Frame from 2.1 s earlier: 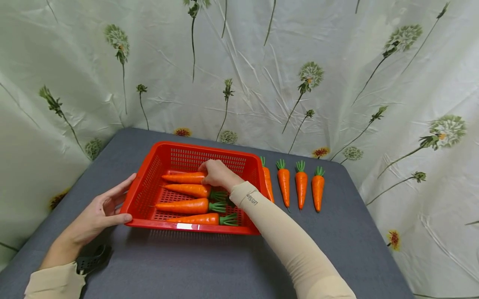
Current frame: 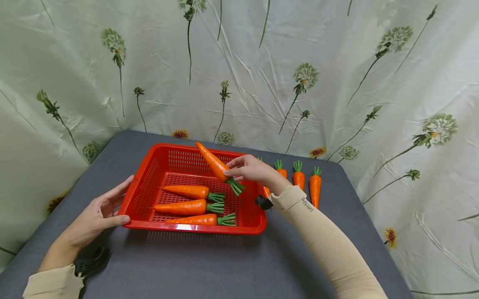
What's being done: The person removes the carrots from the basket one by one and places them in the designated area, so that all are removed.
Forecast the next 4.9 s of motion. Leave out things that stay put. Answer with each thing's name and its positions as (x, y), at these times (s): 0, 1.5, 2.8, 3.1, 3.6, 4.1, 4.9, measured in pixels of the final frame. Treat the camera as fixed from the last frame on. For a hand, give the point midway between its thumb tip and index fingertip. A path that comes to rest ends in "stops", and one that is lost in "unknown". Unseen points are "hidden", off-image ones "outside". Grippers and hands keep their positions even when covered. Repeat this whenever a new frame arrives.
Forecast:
orange toy carrot: (216, 164) (278, 169) (288, 221) (281, 229) (276, 238) stops
right hand: (222, 171) (279, 178) (290, 228) (283, 238) (278, 248) stops

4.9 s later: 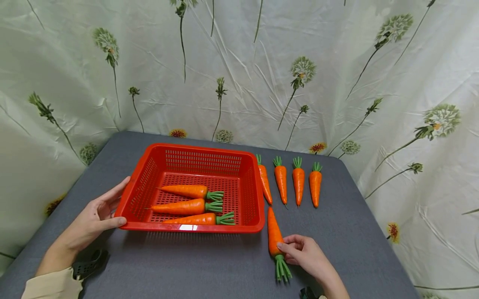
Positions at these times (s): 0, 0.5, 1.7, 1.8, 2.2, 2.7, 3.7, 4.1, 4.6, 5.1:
orange toy carrot: (275, 237) (277, 237) (280, 239) (284, 241) stops
right hand: (278, 246) (279, 246) (284, 246) (287, 243) (291, 223) (274, 197) (230, 170) (215, 169) (198, 174) (191, 184)

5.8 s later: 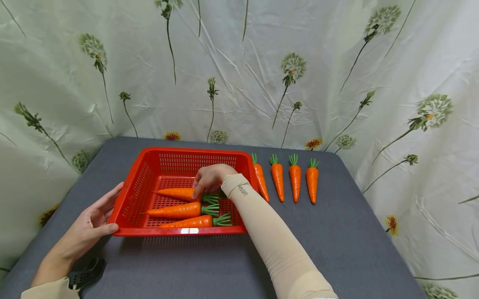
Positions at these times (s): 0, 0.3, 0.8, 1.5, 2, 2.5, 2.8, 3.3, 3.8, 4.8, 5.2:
orange toy carrot: (185, 194) (185, 192) (182, 184) (192, 176) (200, 171) (212, 167) (218, 168) (228, 169) (239, 173) (271, 180) (283, 189)
right hand: (191, 196) (191, 194) (187, 189) (196, 183) (204, 179) (216, 174) (222, 175) (232, 178) (243, 181) (275, 191) (287, 199)

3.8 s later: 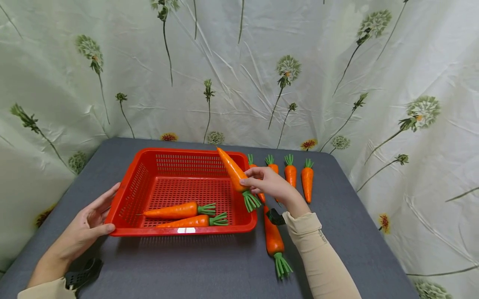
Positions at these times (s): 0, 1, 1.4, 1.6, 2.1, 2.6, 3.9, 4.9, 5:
orange toy carrot: (234, 173) (266, 179) (277, 188) (283, 192) (288, 201) (291, 211) (287, 223) stops
right hand: (239, 181) (271, 191) (282, 198) (287, 203) (291, 212) (293, 220) (287, 234) stops

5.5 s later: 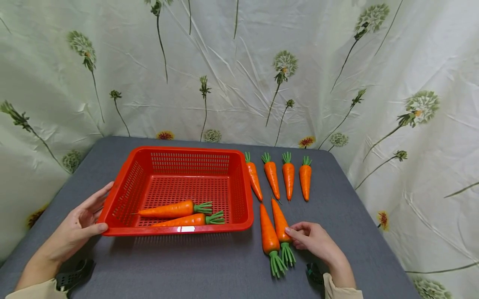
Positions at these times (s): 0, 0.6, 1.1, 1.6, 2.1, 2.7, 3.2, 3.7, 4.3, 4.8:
right hand: (286, 233) (288, 219) (276, 204) (252, 184) (230, 176) (206, 179) (188, 185) (177, 193) (174, 202) (174, 208)

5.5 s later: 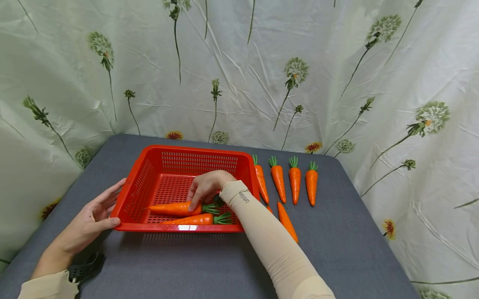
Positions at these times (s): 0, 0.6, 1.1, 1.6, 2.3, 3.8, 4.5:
orange toy carrot: (182, 208) (184, 197) (192, 183) (207, 172) (231, 165) (277, 179) (296, 192)
right hand: (186, 209) (189, 198) (196, 188) (210, 177) (233, 169) (281, 186) (299, 199)

